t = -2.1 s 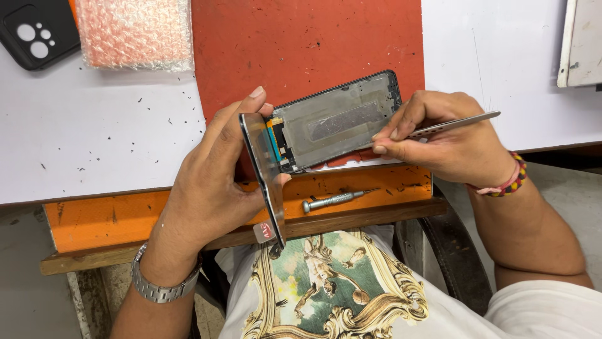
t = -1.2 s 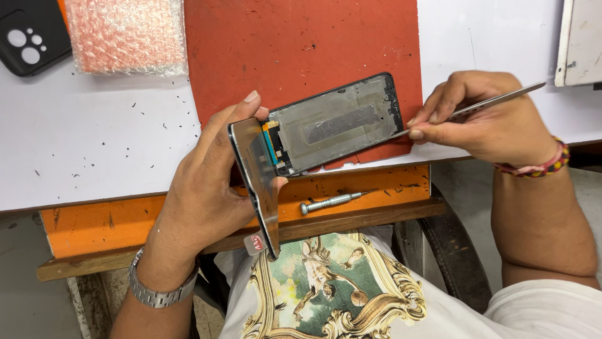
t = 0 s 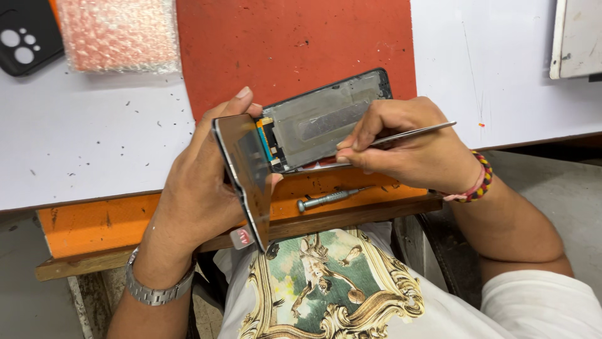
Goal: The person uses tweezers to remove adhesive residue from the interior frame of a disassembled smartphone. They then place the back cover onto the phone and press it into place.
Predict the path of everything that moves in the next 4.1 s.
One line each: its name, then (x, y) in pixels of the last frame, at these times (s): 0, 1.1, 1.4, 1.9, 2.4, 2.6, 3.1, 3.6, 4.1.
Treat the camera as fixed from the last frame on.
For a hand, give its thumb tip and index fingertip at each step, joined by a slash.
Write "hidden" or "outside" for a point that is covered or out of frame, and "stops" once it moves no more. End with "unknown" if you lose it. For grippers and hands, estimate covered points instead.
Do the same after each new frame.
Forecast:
metal tweezers: (397, 137) (360, 150) (412, 138) (408, 114) (357, 118) (356, 120) (353, 117) (349, 127) (361, 122)
black phone screen panel with red lettering: (245, 179) (258, 174) (255, 174) (258, 165) (274, 161) (279, 161) (273, 159) (266, 157) (273, 153)
left hand: (285, 183)/(252, 95) (287, 183)/(252, 89) (286, 183)/(252, 87) (289, 182)/(254, 86) (285, 177)/(253, 85) (282, 179)/(255, 90) (282, 179)/(254, 84) stops
right hand: (353, 156)/(373, 151) (313, 172)/(332, 162) (360, 155)/(378, 152) (356, 111)/(380, 108) (320, 118)/(329, 113) (318, 116)/(331, 115) (314, 116)/(328, 114) (311, 122)/(326, 123) (319, 121)/(326, 118)

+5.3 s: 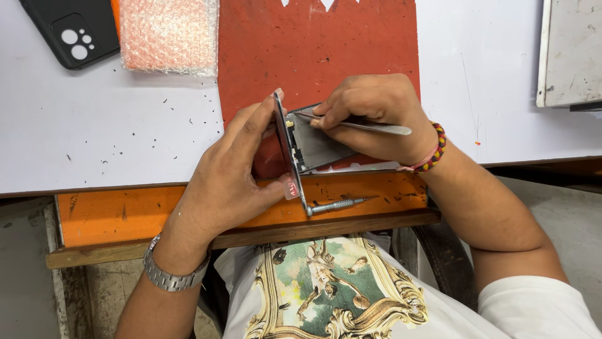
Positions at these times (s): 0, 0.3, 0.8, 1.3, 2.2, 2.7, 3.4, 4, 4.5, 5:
metal tweezers: (356, 123) (356, 122) (382, 111) (347, 118) (391, 92) (449, 96) (428, 101) (432, 99) (433, 103) (429, 103)
black phone screen panel with red lettering: (292, 153) (291, 153) (285, 155) (292, 155) (289, 151) (281, 159) (270, 154) (273, 158) (280, 164) (276, 165)
right hand: (327, 130)/(334, 124) (328, 125)/(334, 120) (342, 113)/(358, 113) (316, 112)/(315, 87) (374, 77)/(370, 67) (406, 96)/(423, 93) (385, 98)/(405, 101) (389, 98)/(410, 98) (390, 96)/(413, 100) (387, 101)/(409, 105)

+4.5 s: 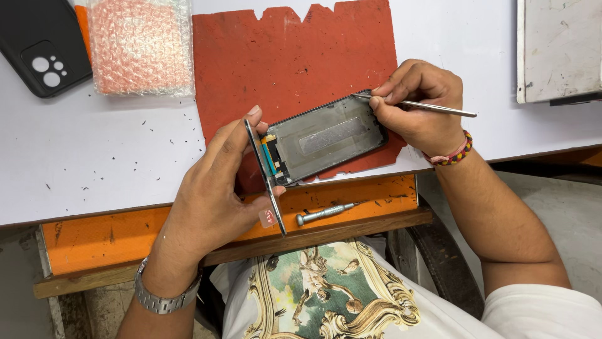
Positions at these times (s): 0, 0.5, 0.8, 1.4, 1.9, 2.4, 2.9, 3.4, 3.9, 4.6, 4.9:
metal tweezers: (416, 105) (412, 105) (404, 106) (406, 107) (390, 113) (466, 91) (449, 68) stops
black phone screen panel with red lettering: (266, 176) (262, 177) (255, 177) (251, 168) (247, 165) (255, 162) (283, 138) (329, 128) (343, 125) (349, 128) (349, 128)
smartphone body frame: (326, 137) (326, 137) (326, 137) (326, 137) (326, 137) (326, 137) (326, 137) (330, 132) (343, 129) (349, 131) (349, 131)
left hand: (285, 196)/(257, 106) (285, 194)/(257, 108) (284, 195)/(253, 109) (283, 192)/(251, 105) (280, 190)/(252, 104) (281, 190)/(252, 104) (282, 188)/(254, 103) (292, 185)/(274, 105) (337, 161)/(337, 84) (338, 167)/(330, 80) (333, 165)/(328, 81)
right hand: (374, 99)/(396, 103) (372, 105)/(392, 107) (362, 111)/(379, 110) (361, 109)/(376, 110) (343, 122)/(361, 84) (436, 64)/(442, 63) (427, 82)/(429, 51) (386, 124)/(381, 69) (382, 113)/(378, 90) (402, 102)/(399, 98) (398, 107)/(397, 101)

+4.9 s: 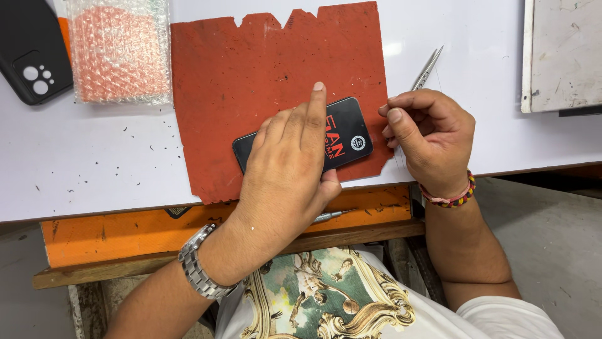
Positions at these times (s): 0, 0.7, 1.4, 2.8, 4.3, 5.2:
black phone screen panel with red lettering: (337, 135) (337, 135) (337, 135) (337, 135) (337, 135) (314, 130)
smartphone body frame: (337, 137) (337, 137) (337, 137) (337, 137) (337, 137) (314, 132)
left hand: (325, 171)/(315, 87) (329, 174)/(316, 95) (329, 173)/(316, 95) (331, 175)/(318, 98) (330, 174)/(320, 101) (320, 169)/(280, 86)
right hand: (395, 112)/(394, 106) (397, 111)/(397, 105) (397, 111)/(398, 106) (397, 111)/(398, 106) (394, 113)/(394, 107) (411, 110)/(411, 106)

